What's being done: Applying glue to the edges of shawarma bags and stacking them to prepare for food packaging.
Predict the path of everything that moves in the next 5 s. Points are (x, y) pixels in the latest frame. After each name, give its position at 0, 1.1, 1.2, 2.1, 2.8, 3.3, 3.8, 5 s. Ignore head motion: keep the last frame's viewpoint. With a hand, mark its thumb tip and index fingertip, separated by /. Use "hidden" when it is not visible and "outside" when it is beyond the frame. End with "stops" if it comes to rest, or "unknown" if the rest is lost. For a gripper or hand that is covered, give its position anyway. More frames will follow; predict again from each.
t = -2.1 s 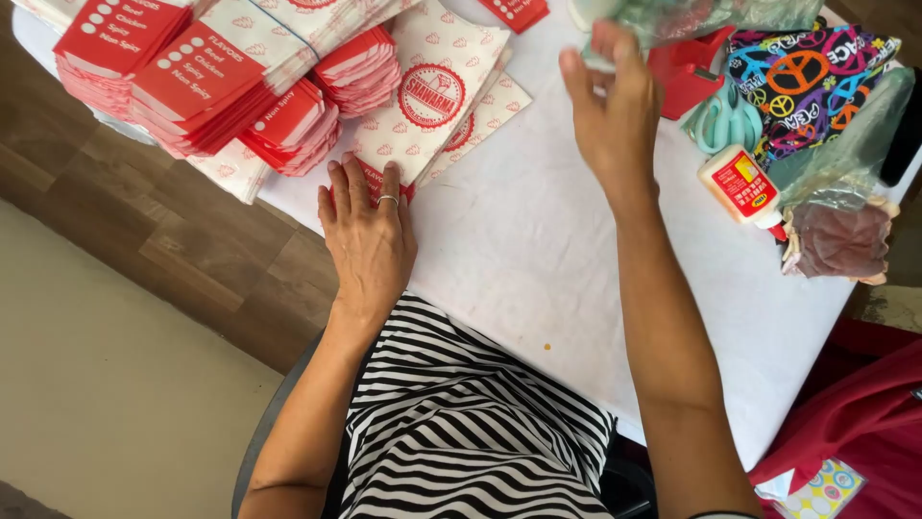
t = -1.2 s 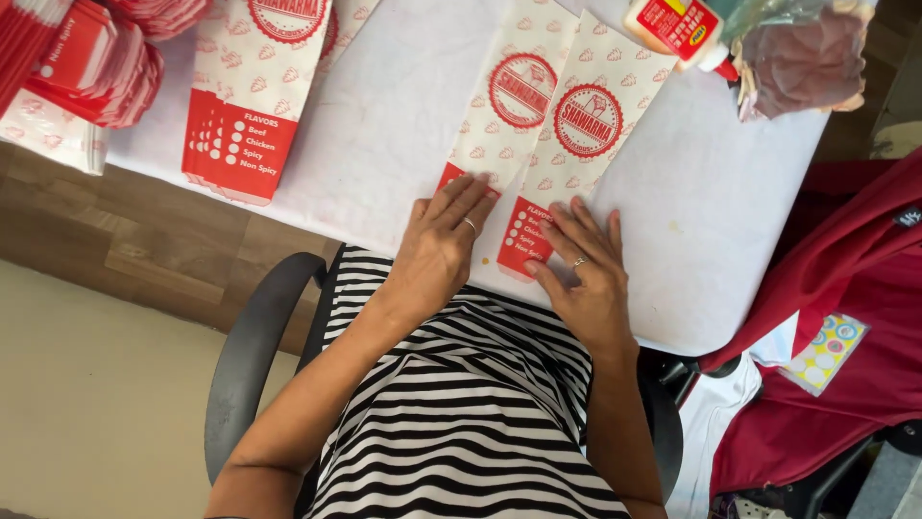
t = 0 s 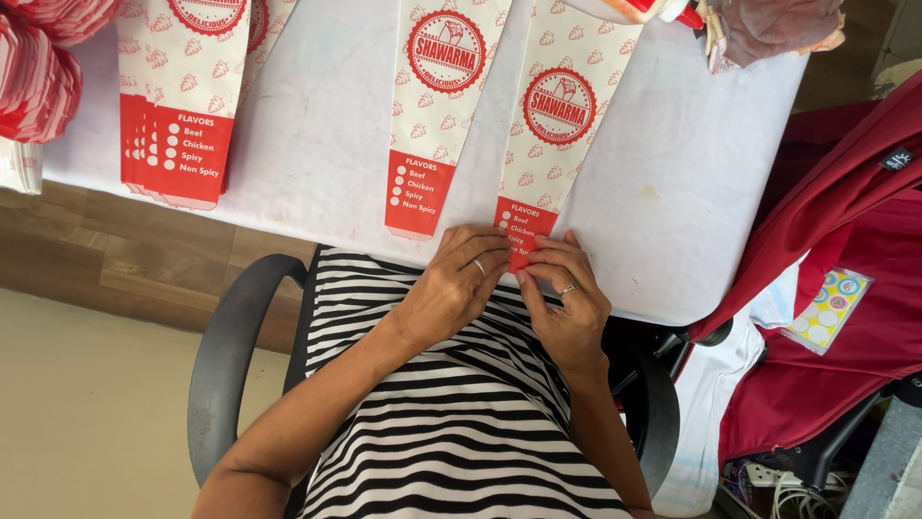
red and white shawarma paper bag: (553, 130) (582, 144) (618, 156) (694, 175) (694, 175) (694, 175) (721, 180) (727, 184)
red and white shawarma paper bag: (439, 78) (439, 77) (450, 83) (567, 133) (566, 137) (570, 139) (650, 158) (664, 162)
left hand: (512, 260)/(513, 256) (413, 208)/(436, 164) (421, 214)/(445, 175) (525, 284)/(526, 271) (525, 267)/(529, 264) (521, 265)/(544, 245) (594, 284)/(623, 263) (612, 299)/(649, 277)
right hand: (516, 267)/(524, 269) (543, 276)/(552, 253) (572, 284)/(581, 263) (512, 290)/(534, 266) (535, 275)/(544, 277) (574, 279)/(573, 267) (676, 293)/(691, 273) (685, 298)/(705, 279)

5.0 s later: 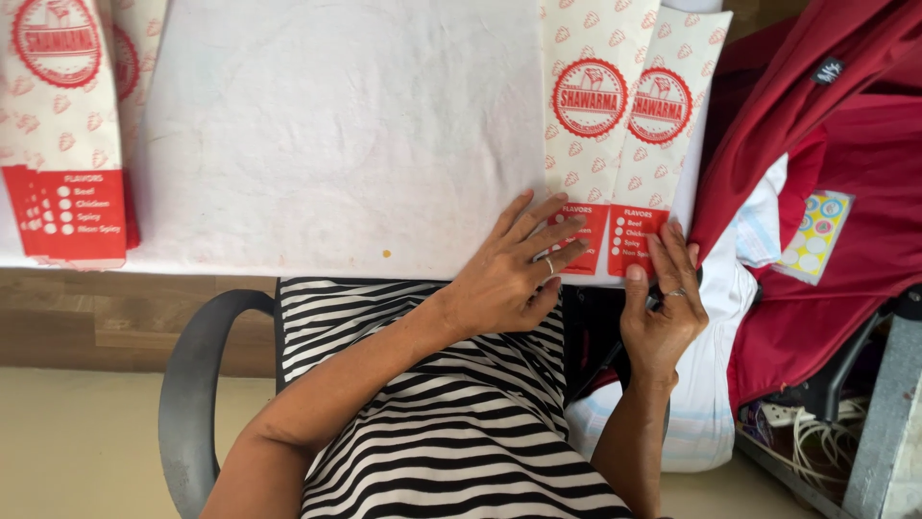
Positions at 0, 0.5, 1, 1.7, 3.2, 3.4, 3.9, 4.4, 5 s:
red and white shawarma paper bag: hidden (21, 83) (374, 126) (468, 103) (488, 118) (499, 117) (522, 118) (509, 119) (529, 124)
red and white shawarma paper bag: hidden hidden (312, 105) (364, 108) (343, 106) (343, 106) (343, 106) (343, 110) (455, 117)
left hand: (557, 276)/(587, 247) (64, 212)/(23, 119) (408, 217)/(384, 166) (410, 254)/(429, 232) (466, 264)/(481, 249) (471, 260)/(491, 245) (491, 263)/(512, 248) (361, 232)/(372, 190) (473, 222)/(481, 184)
right hand: (632, 261)/(650, 237) (655, 260)/(663, 237) (445, 267)/(435, 240) (485, 268)/(484, 242) (513, 264)/(504, 256) (571, 259)/(571, 240) (563, 266)/(573, 245) (492, 271)/(487, 250) (506, 271)/(501, 248)

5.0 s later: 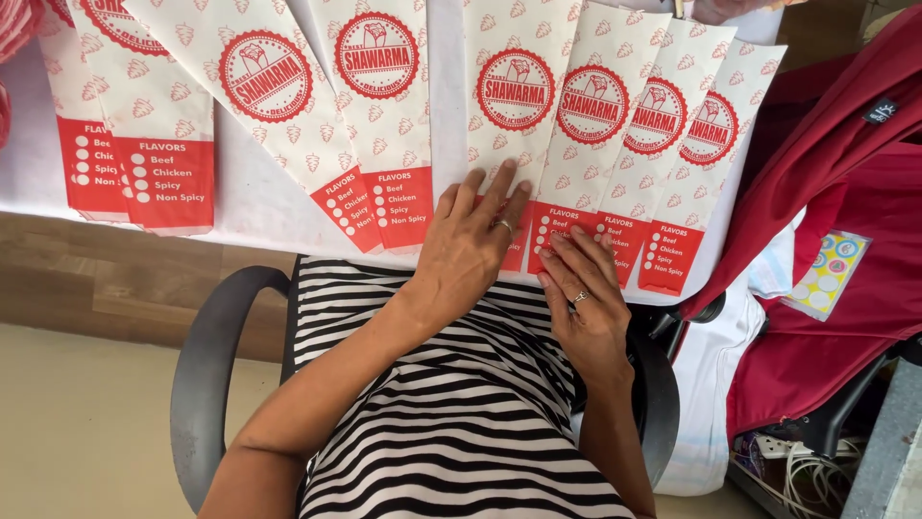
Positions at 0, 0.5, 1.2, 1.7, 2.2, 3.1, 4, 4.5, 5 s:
red and white shawarma paper bag: (382, 85) (382, 85) (382, 85) (365, 86) (345, 81) (423, 94) (421, 91) (426, 96) (428, 96)
red and white shawarma paper bag: (281, 99) (281, 99) (281, 99) (281, 99) (244, 76) (240, 76) (240, 76) (240, 76) (359, 84)
left hand: (514, 222)/(528, 185) (498, 267)/(495, 258) (492, 260)/(489, 257) (440, 212)/(429, 175) (399, 231)/(386, 161) (428, 266)/(425, 254) (420, 245)/(415, 240) (342, 224)/(366, 195) (376, 232)/(408, 190)
right hand: (543, 274)/(542, 251) (514, 283)/(518, 264) (500, 266)/(507, 264) (506, 265)/(504, 251) (510, 268)/(500, 249) (447, 269)/(449, 249) (432, 247)/(438, 246) (447, 252)/(429, 237) (445, 255)/(417, 234)

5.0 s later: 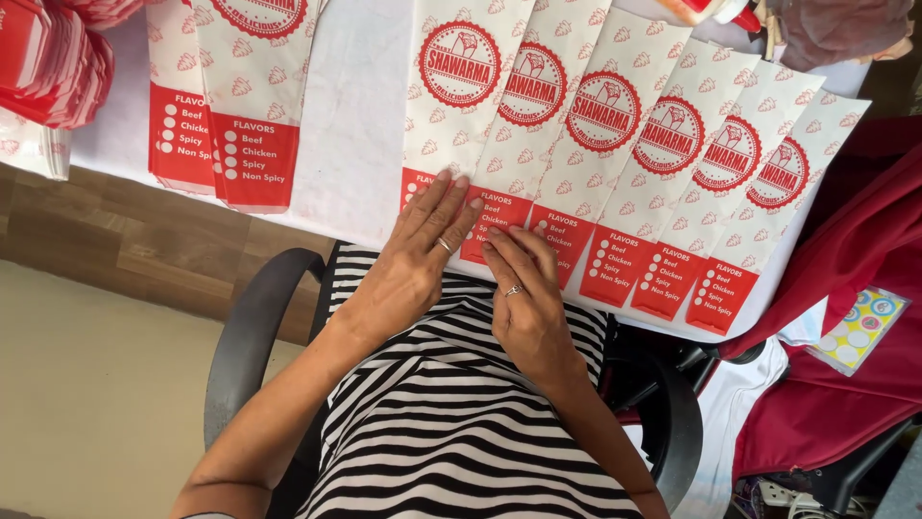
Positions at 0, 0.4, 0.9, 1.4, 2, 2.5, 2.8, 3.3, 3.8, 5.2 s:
red and white shawarma paper bag: (454, 91) (448, 89) (445, 91) (444, 90) (445, 91) (425, 100) stops
red and white shawarma paper bag: hidden hidden hidden hidden hidden (234, 30) (236, 37) (286, 28) (387, 78) (321, 44)
red and white shawarma paper bag: hidden hidden hidden hidden hidden hidden hidden (217, 32) (274, 45) hidden
left hand: (441, 236)/(482, 199) (423, 241)/(427, 228) (408, 248)/(410, 240) (410, 236)/(408, 232) (394, 237)/(420, 223) (292, 149)/(232, 109) (220, 133)/(217, 117) (271, 151)/(279, 112) (345, 172)/(357, 131) (274, 79)/(264, 91)
right hand: (506, 268)/(482, 243) (491, 265)/(477, 243) (423, 266)/(428, 248) (427, 244)/(435, 243) (479, 256)/(481, 240) (416, 254)/(418, 230) (416, 252)/(417, 229) (418, 253)/(417, 230) (411, 255)/(415, 226) (359, 206)/(328, 195)

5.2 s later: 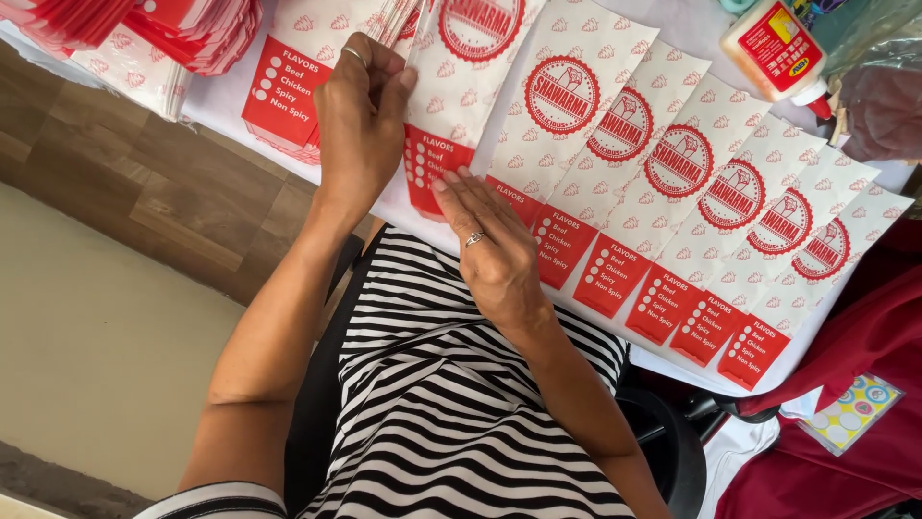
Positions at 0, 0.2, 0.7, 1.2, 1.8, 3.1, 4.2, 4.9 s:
red and white shawarma paper bag: (468, 50) (470, 43) (533, 64) (685, 71) (490, 92) (495, 84) (498, 88) (507, 87)
red and white shawarma paper bag: hidden hidden (483, 54) (402, 21) (422, 51) stops
left hand: (408, 72)/(398, 81) (408, 61)/(402, 73) (467, 114)/(455, 116) (358, 54)/(351, 59) (372, 64)/(373, 36) (438, 240)/(437, 216) (426, 209)/(434, 207) (361, 191)/(372, 186)
right hand: (459, 203)/(438, 187) (471, 200)/(467, 173) (530, 155)/(543, 118) (606, 143)/(606, 147) (484, 140)/(528, 119) (441, 248)/(452, 232) (447, 224)/(454, 227) (436, 221)/(429, 207)

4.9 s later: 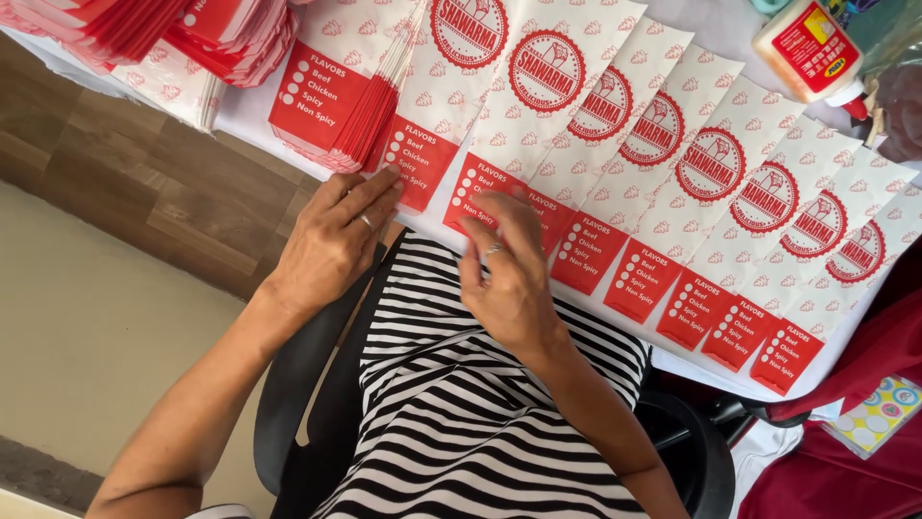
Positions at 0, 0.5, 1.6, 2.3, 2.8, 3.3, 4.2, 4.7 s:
white glue bottle with red nozzle: (811, 50) (811, 50) (811, 50) outside outside (858, 447) stops
left hand: (393, 201)/(403, 195) (384, 194)/(392, 189) (376, 190)/(394, 182) (685, 279)/(704, 278) (748, 353)/(758, 365) (741, 376)/(770, 366) (758, 371)/(772, 364) (745, 351)/(767, 360)
right hand: (467, 230)/(461, 216) (405, 209)/(416, 204) (505, 168)/(506, 159) outside (916, 478)/outside (841, 444)/(887, 463) (840, 449)/(895, 474) (841, 447)/(875, 465)

